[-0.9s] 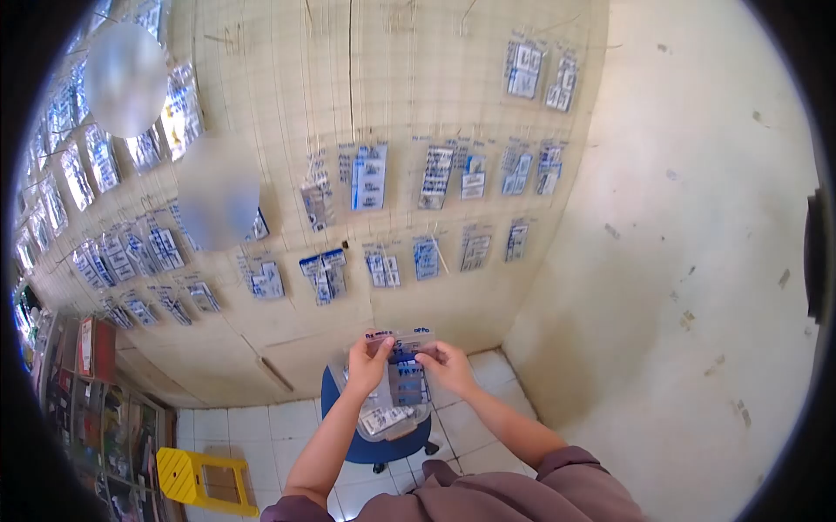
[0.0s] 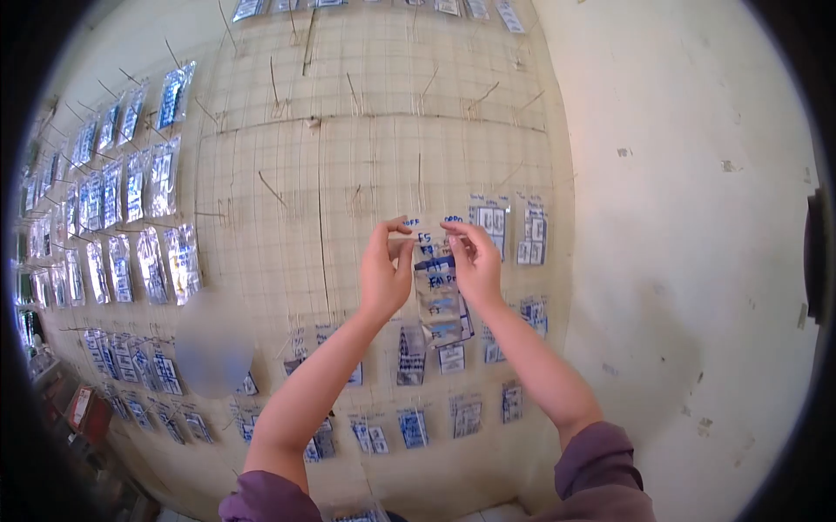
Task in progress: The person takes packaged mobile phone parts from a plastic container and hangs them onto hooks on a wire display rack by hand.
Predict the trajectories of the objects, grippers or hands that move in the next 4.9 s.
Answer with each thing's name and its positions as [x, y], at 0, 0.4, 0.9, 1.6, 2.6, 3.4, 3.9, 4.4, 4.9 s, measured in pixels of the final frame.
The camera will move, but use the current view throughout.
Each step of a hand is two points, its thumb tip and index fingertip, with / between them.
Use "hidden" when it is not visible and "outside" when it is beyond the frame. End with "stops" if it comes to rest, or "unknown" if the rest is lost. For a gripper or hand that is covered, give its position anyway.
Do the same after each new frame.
clear parts packet labeled F5/F11: [439, 284] [435, 209] [434, 222] [424, 238] [418, 243] stops
left hand: [410, 243]/[399, 233] [412, 175]/[400, 147] [417, 196]/[393, 173] [415, 246]/[409, 217] [339, 449]/[339, 438] outside outside outside outside
right hand: [454, 239]/[448, 224] [439, 172]/[435, 153] [435, 186]/[435, 169] [429, 240]/[429, 210] [391, 458]/[399, 444] outside outside outside outside

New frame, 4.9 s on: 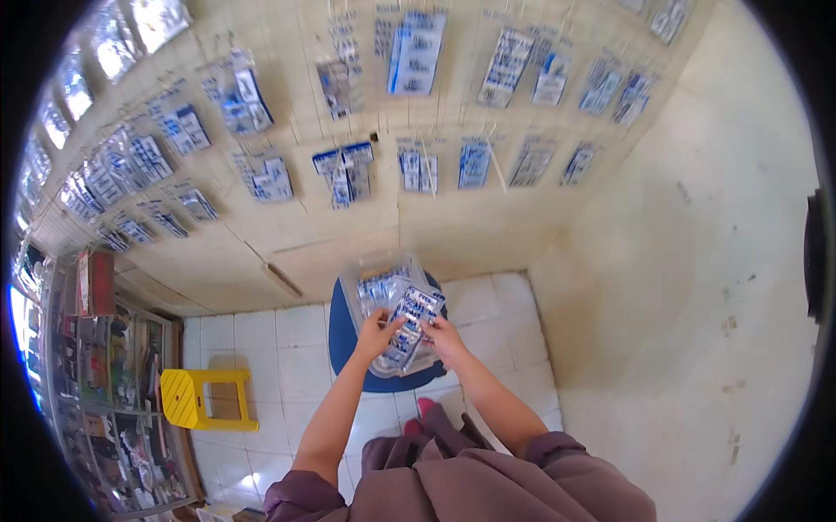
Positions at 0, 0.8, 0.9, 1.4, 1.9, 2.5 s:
clear parts packet labeled A5 2020/A52: [409, 322] [693, 103] hidden hidden hidden hidden
left hand: [402, 319]/[391, 315] [421, 33]/[425, 5] outside unknown
right hand: [421, 321]/[418, 317] [551, 46]/outside outside unknown

